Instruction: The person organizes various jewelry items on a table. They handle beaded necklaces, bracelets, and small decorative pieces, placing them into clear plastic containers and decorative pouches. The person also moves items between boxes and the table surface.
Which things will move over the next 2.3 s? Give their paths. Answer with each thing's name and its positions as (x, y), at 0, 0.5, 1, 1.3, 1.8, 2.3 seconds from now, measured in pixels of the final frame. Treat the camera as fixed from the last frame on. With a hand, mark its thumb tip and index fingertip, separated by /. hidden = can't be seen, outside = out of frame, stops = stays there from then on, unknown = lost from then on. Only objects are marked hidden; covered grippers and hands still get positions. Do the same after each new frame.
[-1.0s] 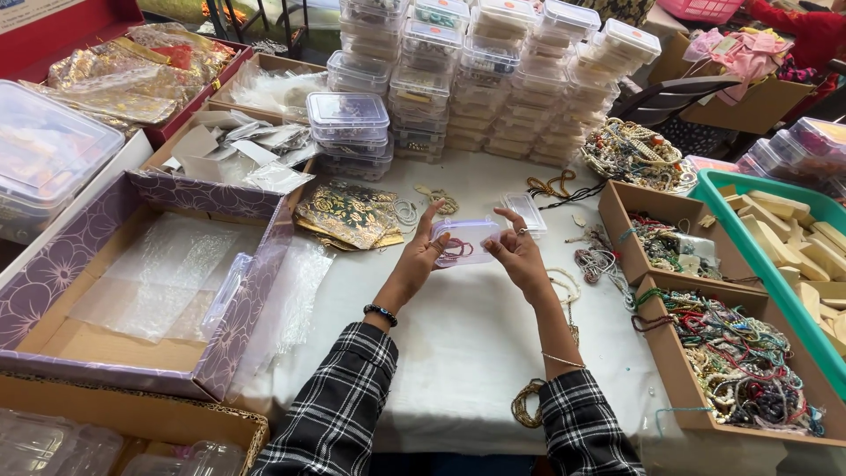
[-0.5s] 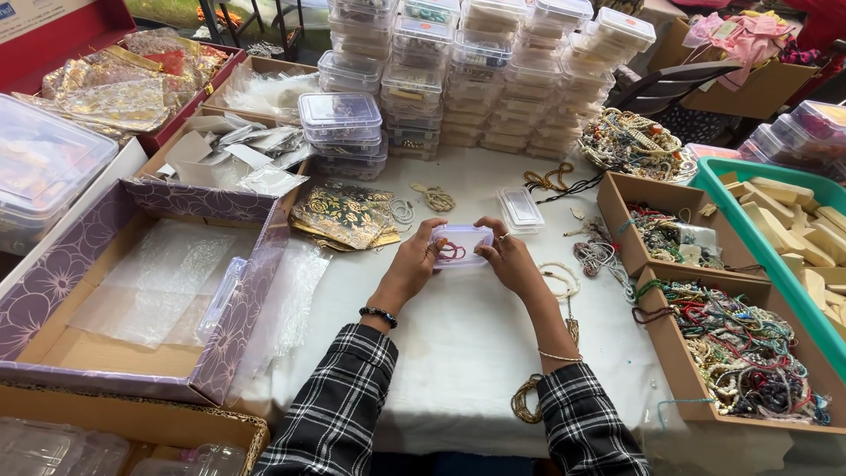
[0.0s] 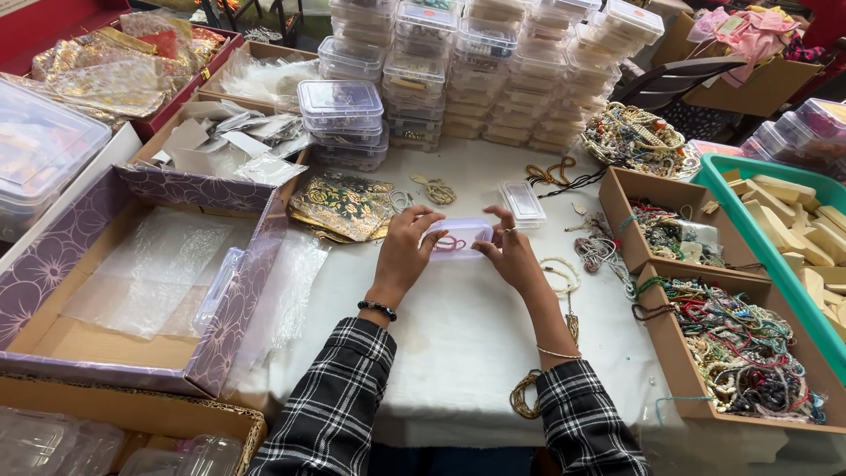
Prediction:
small clear plastic box with red bracelet: (457, 239) (455, 243) (457, 245) (459, 245) (467, 236) (542, 193)
left hand: (444, 232)/(441, 215) (438, 234)/(431, 218) (435, 237)/(439, 222) (432, 238)/(438, 221) (447, 250)/(430, 213) (448, 262)/(446, 242)
right hand: (473, 243)/(485, 213) (474, 244)/(485, 219) (476, 244)/(483, 224) (476, 245)/(483, 228) (494, 229)/(493, 214) (542, 220)/(538, 213)

